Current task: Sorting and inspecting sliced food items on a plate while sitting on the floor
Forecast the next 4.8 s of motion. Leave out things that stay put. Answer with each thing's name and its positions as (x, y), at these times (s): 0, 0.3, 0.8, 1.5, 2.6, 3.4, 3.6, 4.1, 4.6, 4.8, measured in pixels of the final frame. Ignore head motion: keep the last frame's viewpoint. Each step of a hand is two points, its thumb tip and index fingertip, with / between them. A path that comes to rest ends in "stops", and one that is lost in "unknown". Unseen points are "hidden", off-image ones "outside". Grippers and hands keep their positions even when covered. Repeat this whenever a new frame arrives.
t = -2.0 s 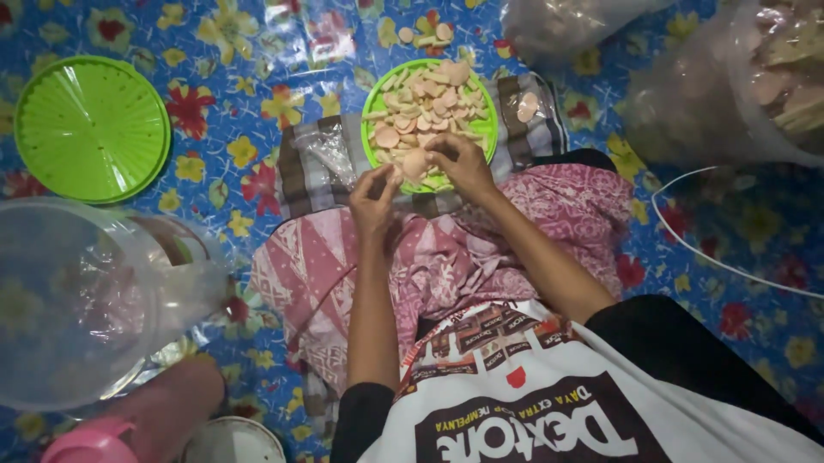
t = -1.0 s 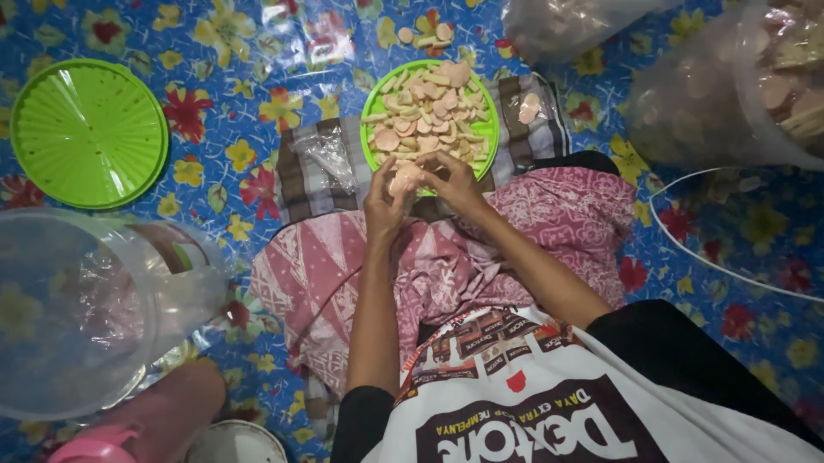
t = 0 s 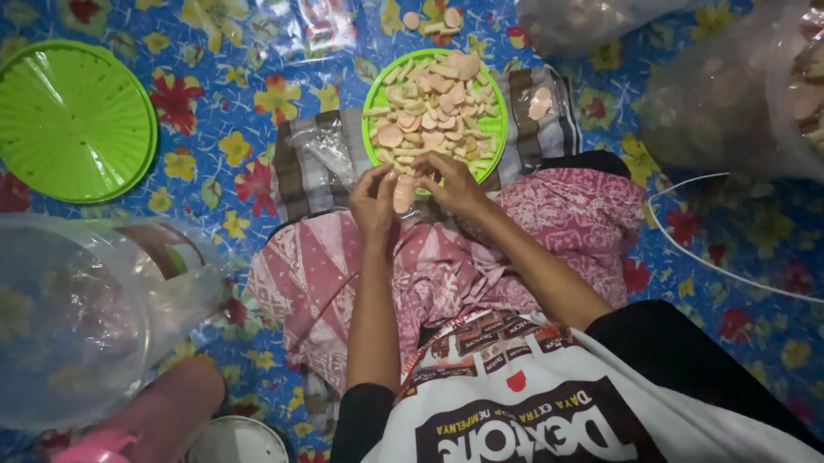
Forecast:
small clear plastic bag: (409, 197) (417, 207) (421, 221) (426, 224) (543, 102) stops
small clear plastic bag: hidden hidden hidden hidden (329, 152) (371, 146) (395, 161) (421, 183) (419, 200) (422, 192)
round pink sausage slice: (406, 188) (410, 199) (415, 217) hidden (546, 95) stops
left hand: (396, 173)/(391, 164) (403, 182)/(397, 166) (408, 202)/(398, 181) (420, 207)/(417, 209) (329, 173)/(312, 168) (377, 188)/(365, 179) (391, 203)/(383, 196) (393, 204)/(385, 189) (427, 217)/(403, 190) (423, 208)/(402, 189)
right hand: (414, 182)/(411, 164) (421, 193)/(414, 177) (430, 211)/(426, 199) (433, 211)/(433, 206) (552, 119)/(571, 102) (474, 170)/(473, 154) (436, 179)/(436, 158) (446, 182)/(447, 162) (442, 195)/(439, 190) (443, 190)/(441, 183)

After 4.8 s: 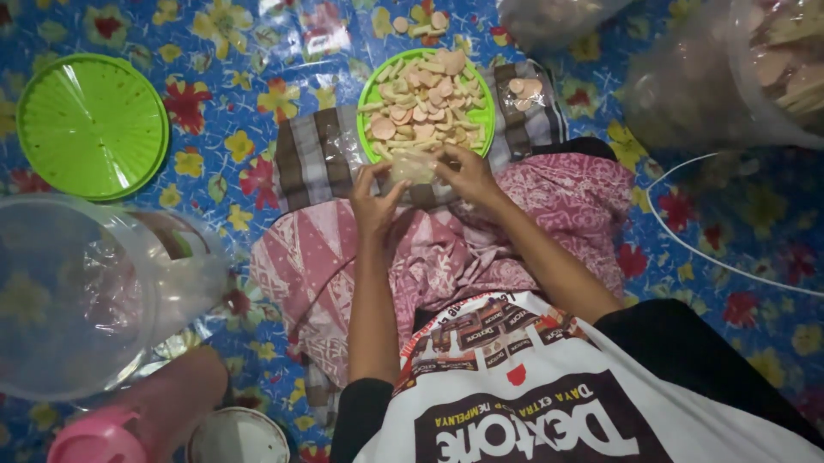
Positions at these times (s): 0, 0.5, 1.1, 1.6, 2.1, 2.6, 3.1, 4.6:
small clear plastic bag: (411, 166) (419, 156) (441, 144) (430, 159) (425, 174) (422, 183) (423, 161) (423, 173)
left hand: (413, 183)/(392, 164) (403, 169)/(397, 167) (353, 171)/(340, 161) (401, 185)/(391, 162) (400, 177)/(406, 180) (391, 164)/(392, 159) (417, 165)/(414, 161) (419, 194)/(404, 170)
right hand: (432, 165)/(430, 159) (438, 147)/(440, 145) (470, 136)/(471, 136) (461, 150)/(461, 148) (449, 161)/(452, 153) (446, 167)/(446, 160) (427, 166)/(427, 158) (451, 185)/(438, 182)

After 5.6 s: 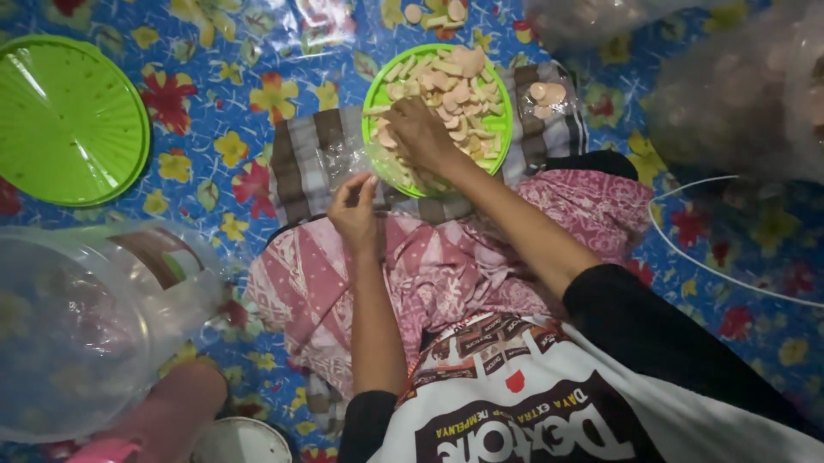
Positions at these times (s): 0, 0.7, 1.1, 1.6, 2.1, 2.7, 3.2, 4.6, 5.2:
small clear plastic bag: (388, 165) (406, 174) (429, 191) (435, 202) (432, 189) (408, 167) (411, 166) (417, 196) (411, 194)
round pink sausage slice: (388, 134) (419, 150) (425, 180) (426, 193) (418, 186) (393, 174) (394, 172) (399, 202) hidden
round pink sausage slice: hidden hidden hidden hidden hidden hidden (436, 135) (421, 194) (409, 196)
left hand: (375, 180)/(366, 176) (393, 181)/(385, 177) (421, 197)/(411, 187) (425, 204)/(417, 192) (420, 193)/(412, 181) (396, 178)/(382, 167) (400, 180)/(385, 167) (408, 204)/(377, 179) (408, 184)/(402, 176)
right hand: (390, 136)/(382, 119) (428, 147)/(428, 134) (436, 177)/(437, 161) (437, 186)/(442, 174) (439, 177)/(441, 170) (442, 140)/(440, 125) (444, 146)/(443, 136) (441, 184)/(441, 164) (423, 183)/(413, 180)

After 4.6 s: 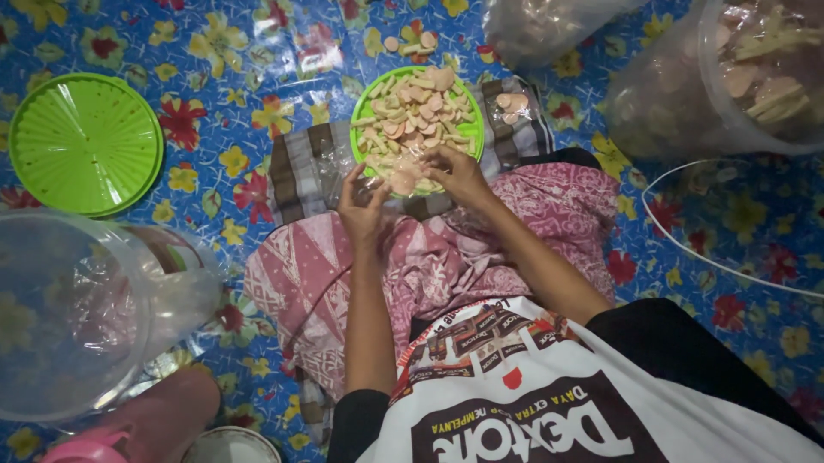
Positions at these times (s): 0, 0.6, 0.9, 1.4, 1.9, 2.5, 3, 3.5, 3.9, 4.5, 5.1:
small clear plastic bag: (398, 179) (394, 179) (392, 177) (391, 184) (404, 193) (514, 89) (509, 94) stops
small clear plastic bag: hidden hidden hidden hidden hidden hidden hidden (333, 170) (327, 166) (416, 188) (457, 186)
round pink sausage slice: (382, 185) hidden hidden hidden hidden (504, 86) stops
round pink sausage slice: (403, 181) (393, 183) (389, 181) (389, 184) (401, 189) (514, 78) (512, 83) stops
left hand: (391, 188)/(362, 166) (392, 173)/(386, 166) (385, 170)/(383, 169) (381, 172)/(380, 178) (378, 179)/(385, 188) (332, 187)/(336, 183) (327, 181)/(310, 172) (336, 189)/(327, 180) (317, 173)/(314, 175) (400, 186)/(398, 185) (331, 189)/(327, 182)
right hand: (421, 172)/(420, 155) (405, 172)/(395, 169) (395, 176)/(392, 163) (403, 180)/(405, 176) (423, 188)/(422, 184) (529, 110)/(537, 98) (516, 132)/(522, 121) (512, 132)/(515, 123) (506, 132)/(509, 123) (417, 190)/(416, 179) (468, 186)/(469, 182)

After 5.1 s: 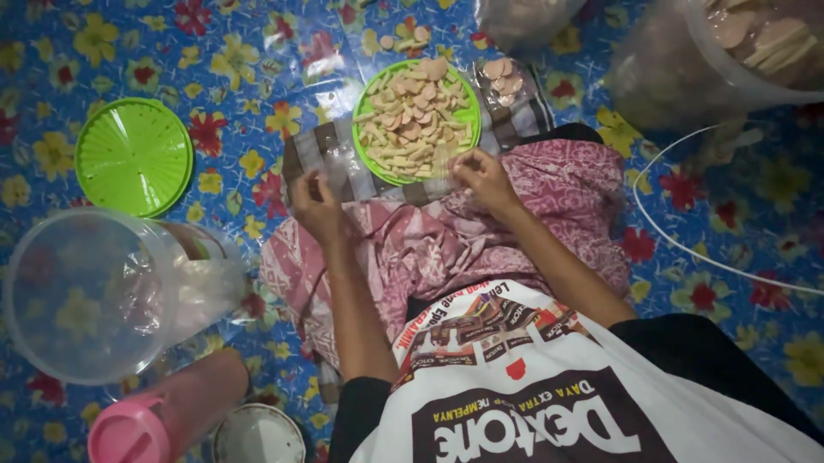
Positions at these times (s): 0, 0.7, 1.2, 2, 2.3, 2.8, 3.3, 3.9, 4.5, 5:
small clear plastic bag: (444, 167) (440, 183) (436, 168) (439, 171) (433, 172) (434, 183) (434, 202) (391, 173) (392, 164) (393, 165)
left hand: (324, 178)/(319, 171) (441, 176)/(433, 171) (435, 174)/(427, 165) (428, 172)/(422, 167) (411, 169)/(399, 158) (422, 188)/(413, 172) (432, 201)/(422, 189) (386, 180)/(376, 175) stops
right hand: (455, 166)/(456, 162) (445, 187)/(443, 173) (438, 178)/(437, 171) (448, 171)/(439, 163) (452, 178)/(448, 170) (468, 191)/(453, 184) (450, 194)/(432, 190) (425, 143)/(424, 138) (412, 137)/(420, 132) (418, 142)/(420, 135)

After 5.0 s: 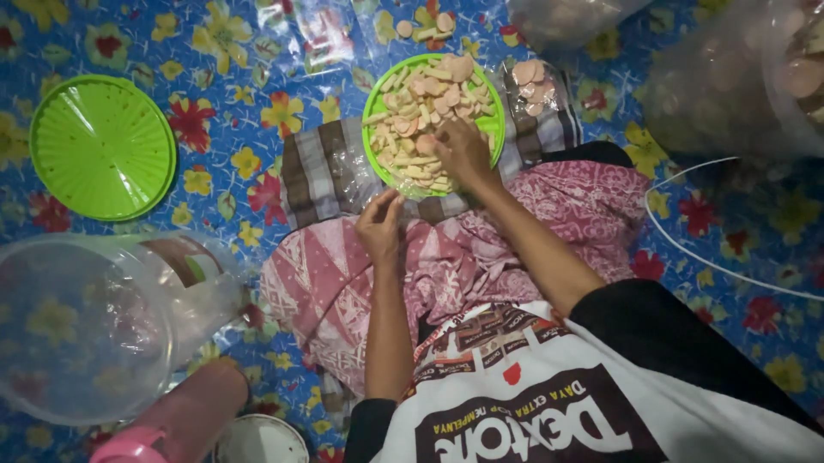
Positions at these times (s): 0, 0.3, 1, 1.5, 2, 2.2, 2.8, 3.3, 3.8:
small clear plastic bag: (412, 184) (421, 187) (438, 206) (429, 197) (416, 176) (407, 172) (403, 175) (417, 182) (424, 190)
round pink sausage slice: (426, 145) (433, 167) (432, 199) (423, 191) (407, 179) (397, 183) (393, 184) (404, 192) (411, 199)
round pink sausage slice: hidden hidden hidden hidden hidden hidden hidden (459, 135) (455, 160)
left hand: (409, 199)/(398, 192) (414, 199)/(403, 189) (434, 211)/(419, 192) (428, 204)/(412, 182) (413, 185)/(400, 168) (404, 183)/(390, 167) (402, 184)/(386, 169) (420, 195)/(402, 175) (419, 198)/(400, 178)
right hand: (435, 149)/(438, 141) (440, 168)/(446, 158) (441, 194)/(439, 184) (431, 183)/(433, 174) (424, 165)/(423, 162) (422, 146)/(418, 139) (407, 126)/(410, 120) (455, 138)/(454, 126) (466, 158)/(469, 142)

